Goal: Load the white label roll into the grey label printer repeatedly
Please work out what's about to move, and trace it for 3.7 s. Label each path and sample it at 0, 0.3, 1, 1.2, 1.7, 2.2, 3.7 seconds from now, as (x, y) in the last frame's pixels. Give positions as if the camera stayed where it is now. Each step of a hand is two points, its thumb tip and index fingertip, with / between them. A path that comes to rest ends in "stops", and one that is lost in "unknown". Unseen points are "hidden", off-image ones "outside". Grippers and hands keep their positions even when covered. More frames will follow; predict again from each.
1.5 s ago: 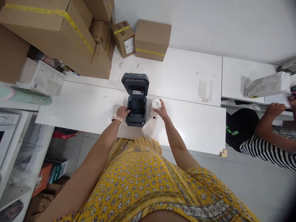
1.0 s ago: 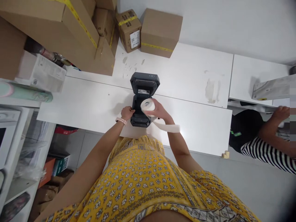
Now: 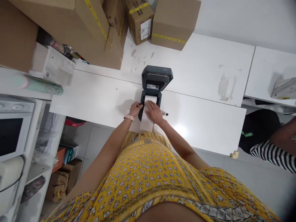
grey label printer with hinged lid: (153, 93) (152, 93) (151, 94) (152, 97) (151, 107) stops
left hand: (142, 105)/(141, 106) (142, 105)/(141, 106) (147, 115)/(143, 115) (148, 117)/(142, 116) (147, 124)/(143, 117) (147, 108)/(138, 99) (150, 130)/(144, 130)
right hand: (145, 111)/(145, 104) (146, 127)/(143, 118) (175, 83)/(171, 72) (171, 74)/(163, 68) (154, 123)/(153, 114) (150, 125)/(152, 114) (154, 123)/(152, 116)

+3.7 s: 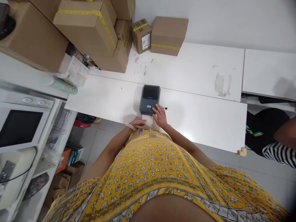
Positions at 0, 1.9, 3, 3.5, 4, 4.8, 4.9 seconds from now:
grey label printer with hinged lid: (150, 100) (150, 99) (152, 89) stops
large white label roll: hidden hidden (149, 96) (155, 95) (169, 89) (167, 94) (167, 94)
left hand: (150, 121)/(145, 122) (141, 94)/(145, 97) (143, 101)/(141, 101) stops
right hand: (154, 114)/(152, 108) (154, 98)/(160, 92) (149, 99)/(150, 92) (154, 102)/(153, 91) (165, 93)/(172, 87) (163, 107)/(163, 107) (167, 105)/(166, 107)

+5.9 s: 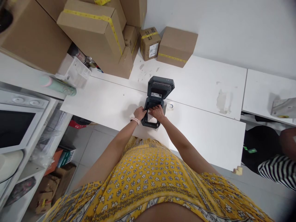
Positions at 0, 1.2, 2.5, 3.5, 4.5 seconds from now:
grey label printer with hinged lid: (156, 100) (156, 99) (156, 99) (154, 112) (154, 112)
left hand: (146, 110)/(144, 111) (146, 110)/(144, 111) (148, 113)/(144, 113) (147, 131)/(145, 129) (150, 128)/(147, 130)
right hand: (150, 112)/(150, 110) (148, 124)/(148, 117) (149, 131)/(147, 124) (155, 127)/(152, 119) (156, 127)/(155, 119)

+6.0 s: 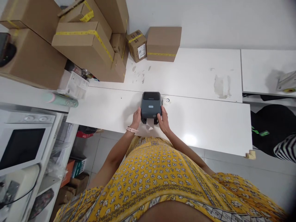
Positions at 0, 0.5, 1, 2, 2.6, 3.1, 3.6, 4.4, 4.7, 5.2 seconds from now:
grey label printer with hinged lid: (151, 107) (151, 97) (151, 97) (152, 98) (151, 98) (151, 96) (151, 97) (151, 98) (151, 98) (151, 109)
large white label roll: (167, 101) (167, 101) (167, 101) (167, 101) (168, 100) (153, 101) (149, 105) (151, 106) (151, 106) hidden
small white label roll: hidden (151, 111) (150, 109) (171, 112) stops
left hand: (139, 106)/(145, 110) (145, 108)/(143, 106) (145, 109)/(143, 107) (142, 109)/(142, 108) (142, 109)/(142, 108) (142, 110)/(143, 108) (142, 110)/(143, 108) (150, 119)/(146, 119) (151, 125)/(148, 124) (150, 126)/(146, 121)
right hand: (159, 115)/(162, 105) (162, 76)/(165, 66) (150, 109)/(148, 107) (171, 115)/(169, 111) (166, 106)/(170, 97) (155, 107)/(154, 97) (149, 110)/(149, 102) (153, 117)/(150, 114) (164, 71)/(159, 67) (154, 119)/(152, 111)

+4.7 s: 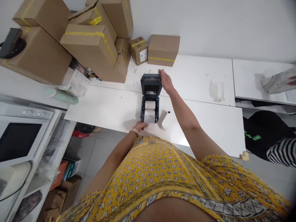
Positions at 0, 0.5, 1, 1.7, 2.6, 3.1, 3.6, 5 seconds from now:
grey label printer with hinged lid: (151, 98) (150, 108) (150, 108) (151, 108) (150, 108) (151, 108) (150, 108) (151, 99)
left hand: (150, 124)/(147, 123) (149, 125)/(144, 121) (148, 116)/(146, 114) (149, 126)/(146, 128) (137, 121)/(136, 119) (142, 110)/(145, 111) (142, 108)/(144, 111) (143, 109)/(142, 109)
right hand: (164, 72)/(159, 69) (153, 118)/(151, 111) (153, 117)/(162, 110) (154, 117)/(154, 109) (149, 120)/(148, 115) (156, 119)/(158, 113) (158, 114)/(158, 111) (149, 110)/(147, 102)

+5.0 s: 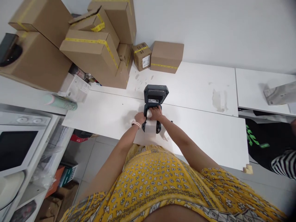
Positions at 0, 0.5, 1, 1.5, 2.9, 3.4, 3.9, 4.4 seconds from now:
large white label roll: (151, 113) (173, 109) (168, 111) stops
small white label roll: (172, 121) (172, 121) (172, 121) (171, 121) (151, 120) stops
right hand: (151, 119)/(150, 110) (169, 114)/(173, 105) (170, 118)/(172, 109) (170, 121)/(168, 119) (150, 118)/(150, 117) (149, 123)/(149, 115) (150, 124)/(150, 115) (149, 126)/(149, 115)

